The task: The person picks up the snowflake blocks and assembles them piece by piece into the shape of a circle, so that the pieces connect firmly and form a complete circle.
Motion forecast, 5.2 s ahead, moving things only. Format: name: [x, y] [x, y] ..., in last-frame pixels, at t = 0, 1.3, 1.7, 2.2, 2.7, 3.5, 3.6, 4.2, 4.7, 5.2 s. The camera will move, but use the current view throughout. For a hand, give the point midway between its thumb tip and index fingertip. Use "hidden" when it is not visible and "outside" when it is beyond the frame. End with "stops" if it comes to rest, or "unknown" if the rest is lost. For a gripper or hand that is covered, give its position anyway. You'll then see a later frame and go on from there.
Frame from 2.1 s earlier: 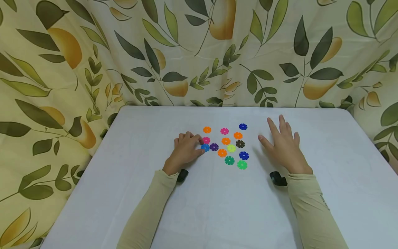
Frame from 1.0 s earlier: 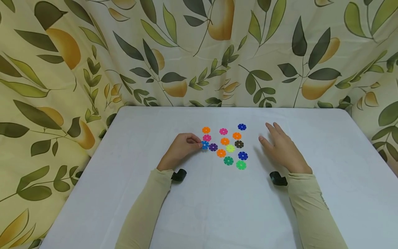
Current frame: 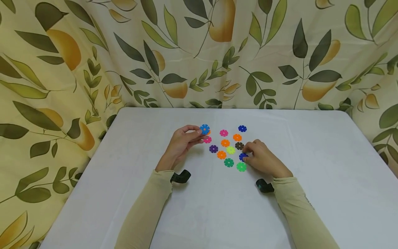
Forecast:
light blue snowflake block: [205, 129] [211, 138] [217, 144] [222, 146] [223, 147] [223, 148] [221, 146] [210, 136] stops
dark blue snowflake block: [243, 157] [245, 144] [239, 143] [233, 145] [232, 147] [229, 148] [227, 146] [218, 136] [215, 133] [215, 134]
left hand: [208, 131] [216, 139] [224, 144] [227, 147] [230, 148] [230, 150] [229, 149] [219, 138] stops
right hand: [250, 156] [255, 141] [248, 140] [244, 143] [242, 145] [239, 147] [238, 146] [243, 152] [245, 163] [247, 164]

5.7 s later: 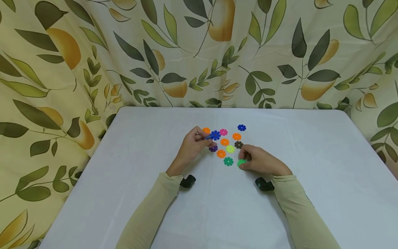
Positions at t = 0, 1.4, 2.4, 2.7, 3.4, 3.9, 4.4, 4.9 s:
light blue snowflake block: [210, 137] [215, 143] [219, 145] [218, 147] [217, 152] [217, 154] [217, 158] [215, 158]
dark blue snowflake block: [215, 135] [222, 141] [225, 144] [224, 145] [223, 148] [222, 149] [221, 154] [220, 153]
light green snowflake block: [242, 162] [238, 144] [232, 145] [231, 147] [229, 148] [228, 149] [226, 151] [224, 149]
left hand: [216, 139] [224, 145] [232, 145] [229, 142] [227, 145] stops
right hand: [247, 163] [247, 146] [241, 147] [240, 148] [239, 148] [237, 149] [235, 152] [234, 150]

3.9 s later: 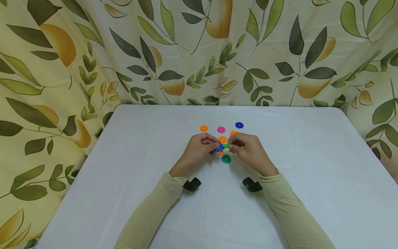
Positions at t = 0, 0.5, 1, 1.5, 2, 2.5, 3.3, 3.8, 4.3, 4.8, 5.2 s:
light blue snowflake block: [215, 152] [215, 156] [212, 155] [211, 150] [212, 151] [212, 152] [209, 154] [211, 156] [213, 158] stops
dark blue snowflake block: [220, 147] [218, 152] [217, 151] [214, 145] [214, 145] [214, 147] [213, 149] [215, 151] [217, 153] [218, 155] [217, 156]
light green snowflake block: [226, 147] [223, 149] [222, 147] [218, 139] [217, 139] [218, 140] [219, 144] [220, 146] [223, 147] stops
dark green snowflake block: [226, 158] [226, 158] [226, 158] [226, 158] [225, 159] [229, 157] [239, 145] [237, 144] [232, 146] [229, 147] [228, 147]
right hand: [235, 147] [232, 150] [232, 148] [235, 145] [232, 156] [236, 158] [247, 144] [244, 142] [240, 144] [238, 145] [236, 145]

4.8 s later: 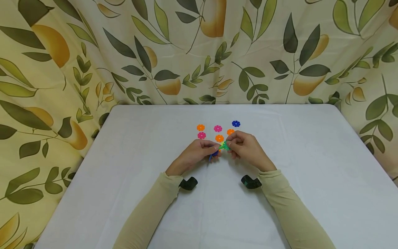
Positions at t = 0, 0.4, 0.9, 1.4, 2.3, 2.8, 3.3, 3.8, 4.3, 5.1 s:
light blue snowflake block: [210, 158] [210, 159] [209, 161] [207, 162] [199, 160] [201, 165] [201, 167] stops
dark blue snowflake block: [215, 154] [214, 155] [213, 157] [212, 158] [200, 152] [199, 158] [199, 160] stops
light green snowflake block: [221, 147] [220, 147] [220, 149] [219, 151] [205, 146] [203, 151] [203, 152] stops
dark green snowflake block: [225, 145] [224, 146] [224, 147] [223, 149] [210, 141] [207, 144] [207, 147] [207, 148] [209, 148] [210, 150]
left hand: [227, 148] [226, 148] [226, 151] [226, 151] [214, 143] [212, 145] [213, 147] [213, 148] [214, 149] [216, 150]
right hand: [234, 144] [233, 144] [231, 146] [230, 147] [225, 145] [223, 151] [228, 151] [228, 147] [226, 148] [224, 150]

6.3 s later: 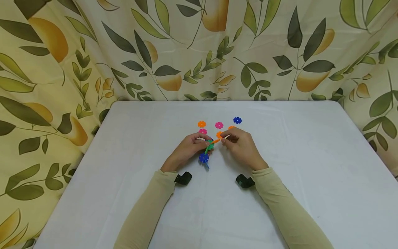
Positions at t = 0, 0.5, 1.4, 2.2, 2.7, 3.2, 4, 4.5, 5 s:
light blue snowflake block: [206, 166] [209, 166] [208, 169] [208, 170] [208, 170] [206, 172] [209, 174] [211, 176] [202, 176]
dark blue snowflake block: [204, 158] [205, 159] [205, 162] [204, 163] [204, 163] [203, 164] [204, 167] [204, 170] [196, 171]
light green snowflake block: [206, 151] [207, 151] [206, 154] [206, 156] [207, 156] [206, 157] [206, 159] [204, 163] [195, 163]
dark green snowflake block: [210, 145] [210, 145] [209, 149] [209, 152] [209, 152] [208, 154] [208, 155] [203, 156] [194, 157]
orange snowflake block: [216, 142] [216, 141] [214, 143] [214, 144] [215, 145] [215, 146] [215, 147] [205, 148] [198, 149]
yellow snowflake block: hidden [224, 143] [230, 143] [231, 140] [223, 143] [220, 144] [218, 145] [211, 143] [203, 144]
left hand: [217, 142] [217, 142] [218, 142] [221, 146] [221, 146] [222, 148] [221, 149] [215, 147] [208, 146]
right hand: [229, 139] [232, 139] [239, 143] [239, 140] [231, 141] [227, 143] [224, 143] [222, 137] [217, 132]

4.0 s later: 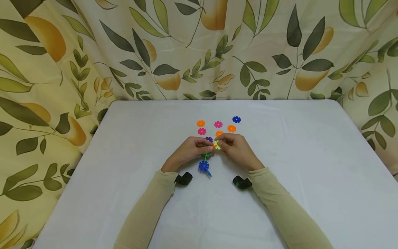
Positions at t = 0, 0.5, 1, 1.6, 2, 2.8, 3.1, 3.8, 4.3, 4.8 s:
dark blue snowflake block: [203, 166] [204, 169] [196, 170] [200, 168] [201, 168] [203, 167] [202, 168] [200, 170] [198, 171] [197, 169]
light green snowflake block: [205, 158] [203, 162] [194, 163] [197, 162] [198, 160] [199, 160] [199, 160] [198, 162] stops
dark green snowflake block: [207, 154] [202, 156] [193, 156] stops
orange snowflake block: [215, 147] [204, 148] [198, 149] stops
yellow snowflake block: [217, 145] [211, 143] [202, 143] stops
left hand: [220, 148] [215, 147] [207, 146] [206, 143] [206, 143] [207, 143] [208, 143] [209, 144] [209, 145] [209, 142]
right hand: [224, 143] [221, 137] [216, 131] [215, 142] [219, 141] [221, 141] [219, 141] [216, 143] stops

